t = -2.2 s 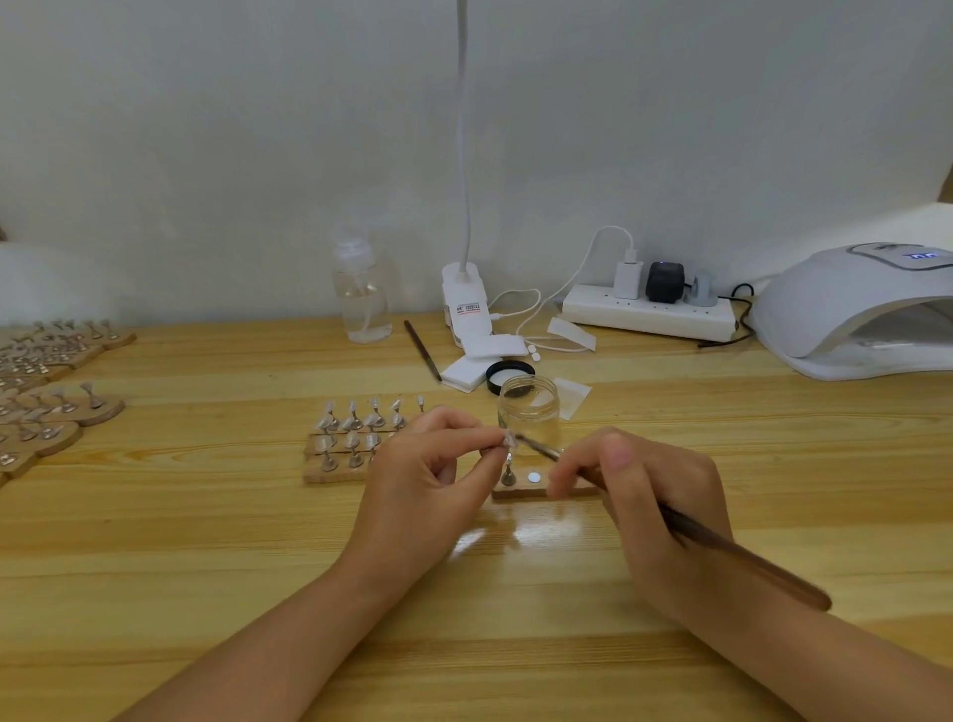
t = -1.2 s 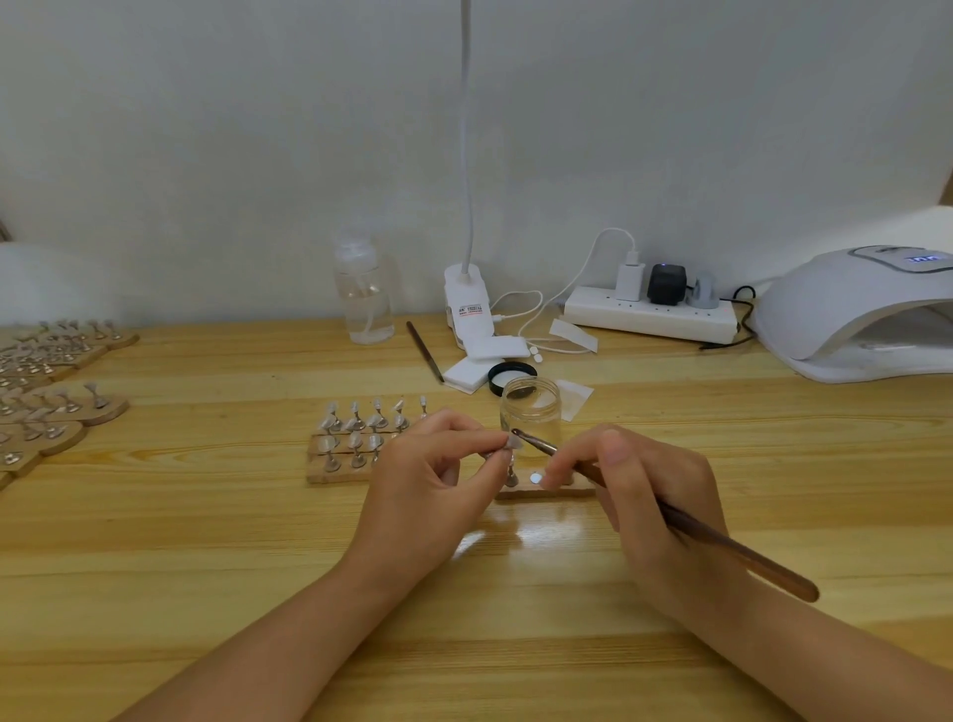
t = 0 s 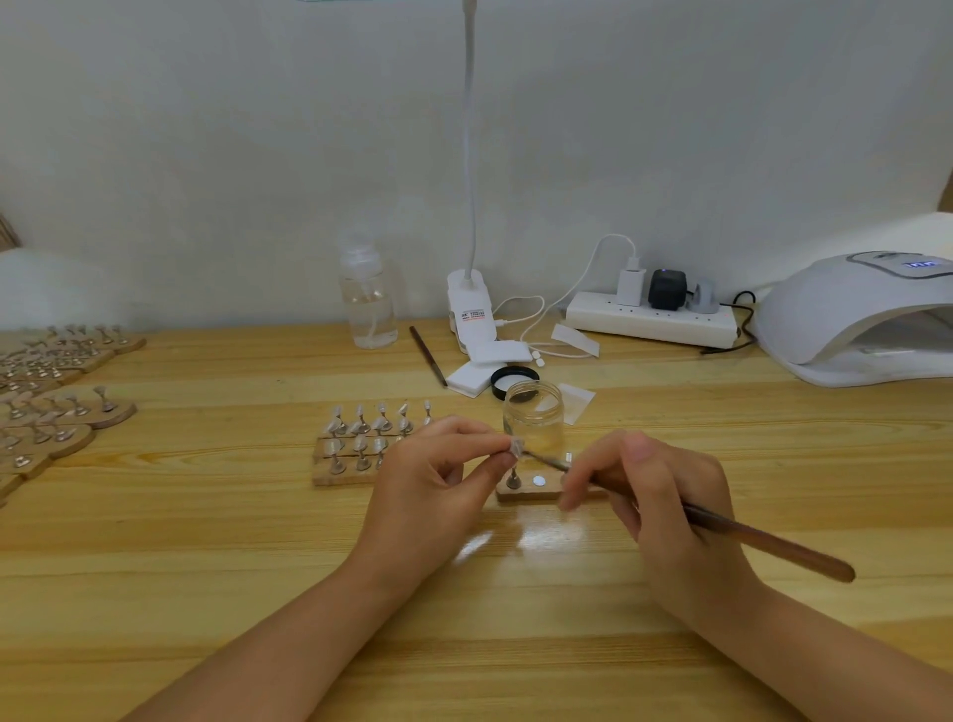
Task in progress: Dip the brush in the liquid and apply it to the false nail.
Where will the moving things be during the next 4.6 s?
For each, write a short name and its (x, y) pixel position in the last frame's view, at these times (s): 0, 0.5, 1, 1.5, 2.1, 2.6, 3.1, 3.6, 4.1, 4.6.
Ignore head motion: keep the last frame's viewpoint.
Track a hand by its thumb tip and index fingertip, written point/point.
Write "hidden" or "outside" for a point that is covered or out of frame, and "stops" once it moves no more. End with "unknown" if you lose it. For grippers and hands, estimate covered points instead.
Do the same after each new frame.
brown-handled nail brush: (689, 514) (679, 506) (679, 504) (674, 509) (607, 497) (612, 506) (623, 490) (609, 499) (625, 489) (621, 501)
false nail on metal stand: (514, 447) (510, 451) (511, 450) (508, 447) (528, 460) (533, 461) (550, 455) (540, 467) (533, 476) (533, 476)
left hand: (517, 457)/(536, 442) (519, 456)/(533, 441) (520, 458)/(530, 441) (515, 458)/(523, 439) (536, 474)/(551, 449) (541, 476)/(557, 444) (549, 497)/(536, 444) (531, 492)/(528, 448) stops
right hand: (617, 429)/(557, 489) (613, 431)/(553, 496) (609, 422)/(544, 478) (609, 437)/(552, 501) (520, 484)/(522, 426) (527, 473)/(533, 435) (535, 467)/(545, 440) (525, 480)/(534, 449) (543, 475)/(561, 432) (556, 472)/(560, 450)

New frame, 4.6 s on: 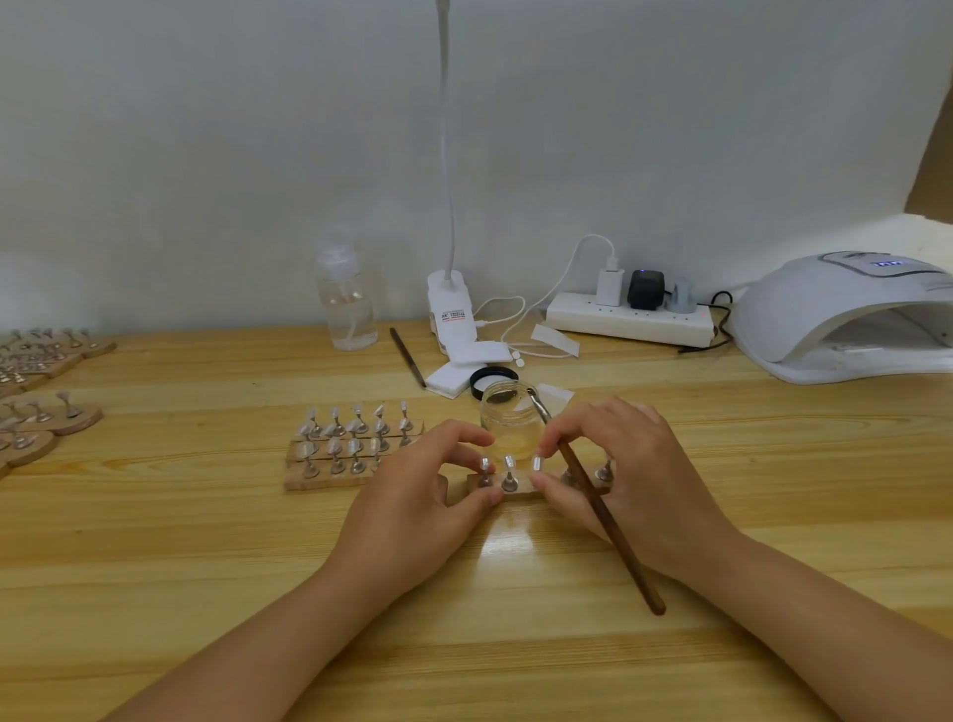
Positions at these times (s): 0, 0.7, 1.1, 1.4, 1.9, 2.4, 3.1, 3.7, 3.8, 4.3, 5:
brown-handled nail brush: (596, 500) (592, 515) (642, 457) (651, 326) (540, 341) (561, 321) (647, 307) (631, 499) (639, 511) (662, 513) (655, 504)
false nail on metal stand: (536, 469) (524, 455) (478, 436) (476, 437) (470, 433) (474, 433) (483, 436) (477, 437) (478, 438) stops
left hand: (503, 491)/(500, 446) (525, 479)/(540, 455) (483, 454)/(496, 441) (481, 451)/(496, 444) (478, 448)/(491, 438) (480, 450)/(493, 439) (485, 454)/(494, 448) (480, 451)/(497, 439) (482, 449)/(499, 437) stops
right hand: (530, 472)/(535, 449) (512, 465)/(531, 428) (552, 395)/(534, 400) (584, 282)/(541, 324) (479, 360)/(518, 377) (498, 327)/(532, 345) (584, 280)/(607, 322) (543, 431)/(524, 433) (550, 432)/(526, 450) (604, 418)/(538, 463) (586, 423)/(533, 467)

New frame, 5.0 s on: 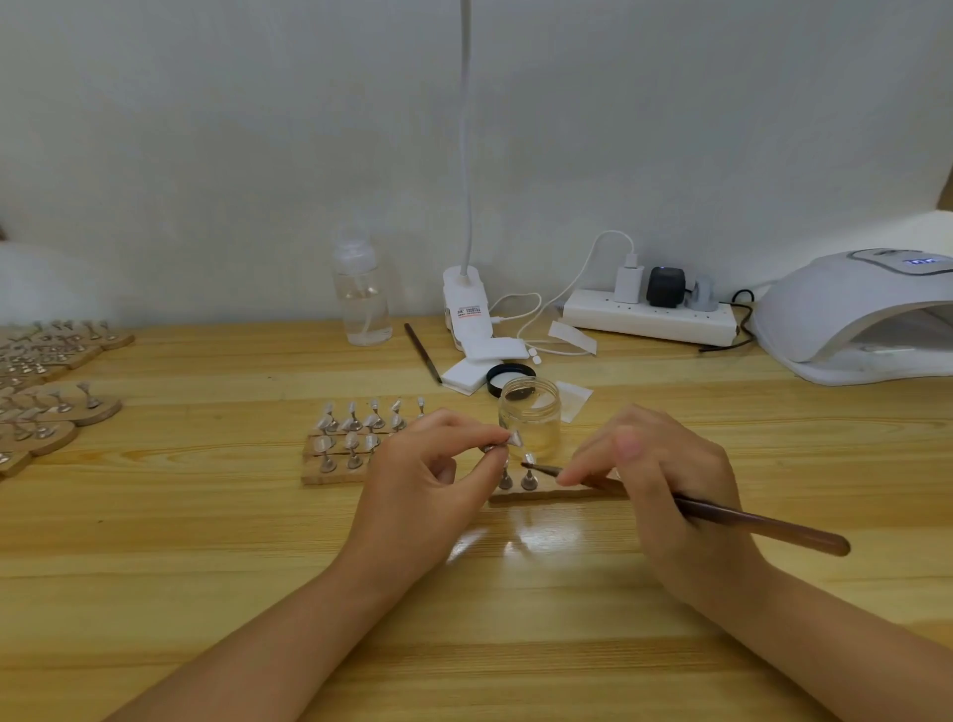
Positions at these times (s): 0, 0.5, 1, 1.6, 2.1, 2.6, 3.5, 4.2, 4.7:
brown-handled nail brush: (686, 506) (689, 506) (667, 501) (680, 509) (687, 511) (686, 508) (664, 521) (656, 511) (657, 502)
left hand: (505, 451)/(528, 435) (504, 449)/(525, 430) (504, 451)/(527, 435) (503, 451)/(524, 436) (503, 450)/(525, 436) (504, 450)/(523, 433) (501, 447)/(505, 450) stops
right hand: (615, 421)/(556, 466) (622, 419)/(561, 457) (601, 418)/(548, 449) (603, 424)/(554, 472) (620, 424)/(561, 473) (618, 421)/(557, 459) (602, 429)/(541, 469) (580, 428)/(535, 463) (593, 429)/(566, 411)

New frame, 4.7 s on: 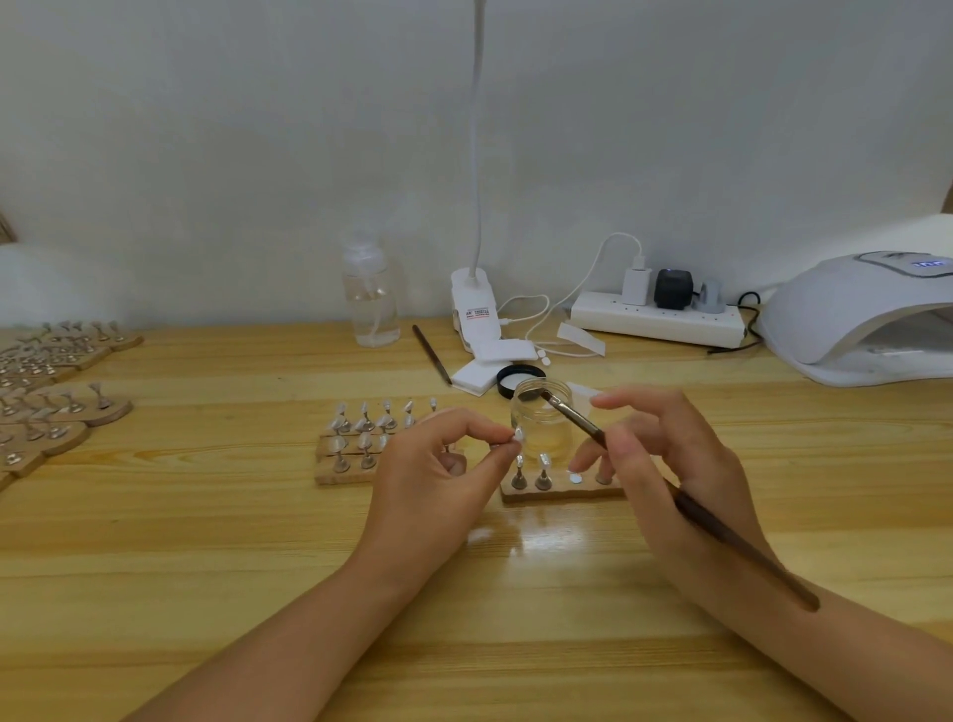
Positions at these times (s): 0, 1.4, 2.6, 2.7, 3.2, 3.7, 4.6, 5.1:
left hand: (519, 445)/(519, 444) (514, 442)/(518, 442) (516, 442)/(518, 441) (515, 443)/(519, 441) (525, 436)/(528, 431) (514, 433)/(533, 410) (512, 439)/(534, 419) (516, 442)/(537, 422)
right hand: (613, 428)/(585, 410) (616, 420)/(558, 454) (607, 429)/(551, 469) (621, 427)/(562, 477) (625, 426)/(561, 455) (611, 427)/(549, 460) (617, 429)/(560, 483) (627, 423)/(566, 466)

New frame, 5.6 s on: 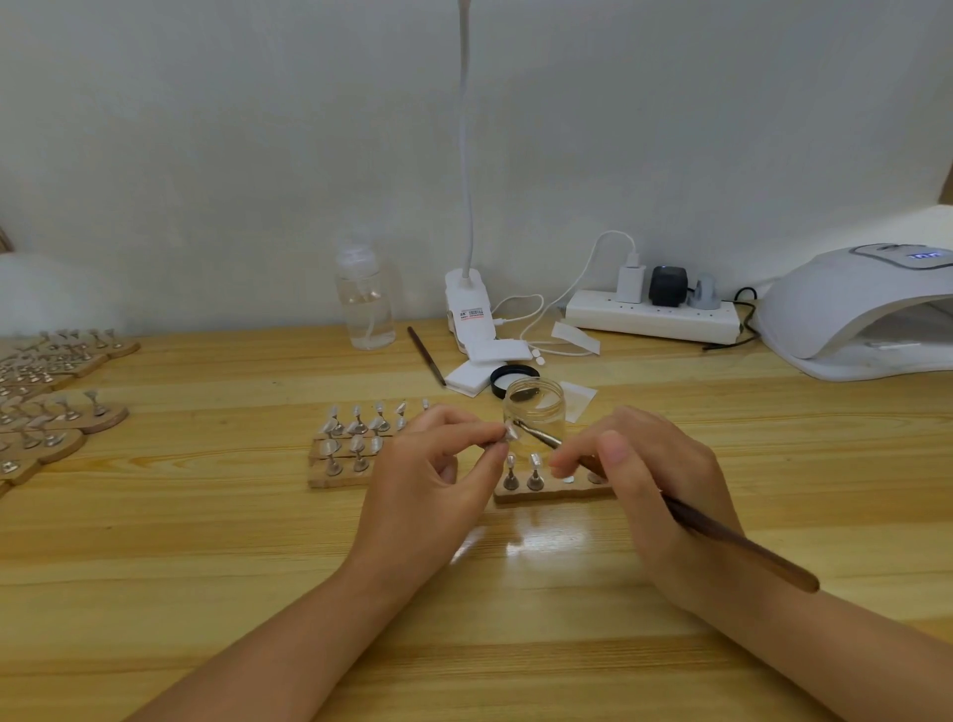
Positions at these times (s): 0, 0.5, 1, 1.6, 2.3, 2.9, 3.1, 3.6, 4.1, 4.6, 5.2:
brown-handled nail brush: (666, 503) (667, 477) (637, 492) (644, 477) (647, 479) (696, 511) (710, 503) (651, 460) (648, 481) (652, 479) (616, 512)
false nail on metal stand: (535, 475) (535, 475) (535, 475) (535, 475) (531, 462) (529, 462) (528, 461) (521, 464) stops
false nail on metal stand: (506, 435) (515, 438) (544, 452) (569, 464) (556, 457) (553, 456) (554, 456) (547, 458) stops
false nail on metal stand: (596, 476) (596, 476) (596, 476) (596, 476) (594, 447) (588, 445) (583, 452) (581, 453) (584, 459) (589, 452) (557, 459)
wooden nail holder strip: (567, 488) (567, 488) (567, 488) (567, 488) (561, 469) (558, 469) (559, 468) (557, 471) stops
left hand: (509, 447)/(526, 423) (523, 449)/(542, 431) (551, 475)/(561, 429) (543, 496)/(535, 430) (529, 483)/(532, 454) (526, 479)/(527, 456) (526, 480)/(529, 458) (519, 479)/(527, 441) (517, 476)/(515, 425) (524, 477)/(520, 418) (538, 467)/(559, 419)
right hand: (605, 422)/(548, 461) (576, 435)/(558, 428) (536, 459)/(542, 426) (557, 462)/(559, 432) (565, 444)/(564, 424) (604, 426)/(570, 480) (615, 425)/(586, 495) (573, 461)/(567, 419) (573, 465)/(572, 436) (571, 456)/(575, 422) (543, 475)/(546, 433)

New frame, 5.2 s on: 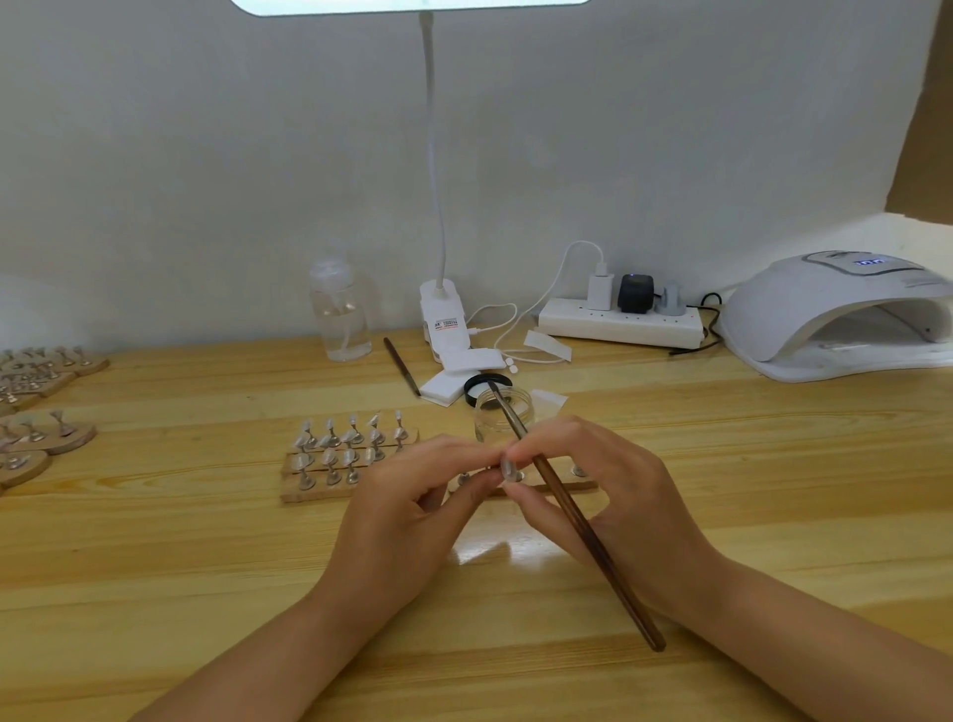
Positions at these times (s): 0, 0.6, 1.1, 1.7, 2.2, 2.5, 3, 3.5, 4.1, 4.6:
brown-handled nail brush: (575, 517) (628, 348) (532, 350) (590, 325) (652, 395) (650, 475) (635, 510) (637, 502) (650, 504) (619, 492)
false nail on metal stand: (509, 469) (468, 440) (468, 438) (470, 438) (472, 445) stops
left hand: (501, 476)/(520, 428) (471, 454)/(482, 450) (472, 450)/(482, 446) (470, 452)/(484, 446) (470, 458)/(481, 452) (476, 465)/(491, 453) (476, 460)/(496, 446) (477, 461)/(498, 445) (475, 457)/(494, 442) (475, 456)/(495, 437)
right hand: (507, 483)/(507, 443) (557, 315)/(533, 351) (472, 364)/(511, 382) (530, 314)/(561, 340) (598, 349)/(582, 387) (562, 425)/(538, 448) (576, 433)/(532, 474) (586, 424)/(536, 464) (600, 417)/(542, 468) (576, 415)/(524, 450)

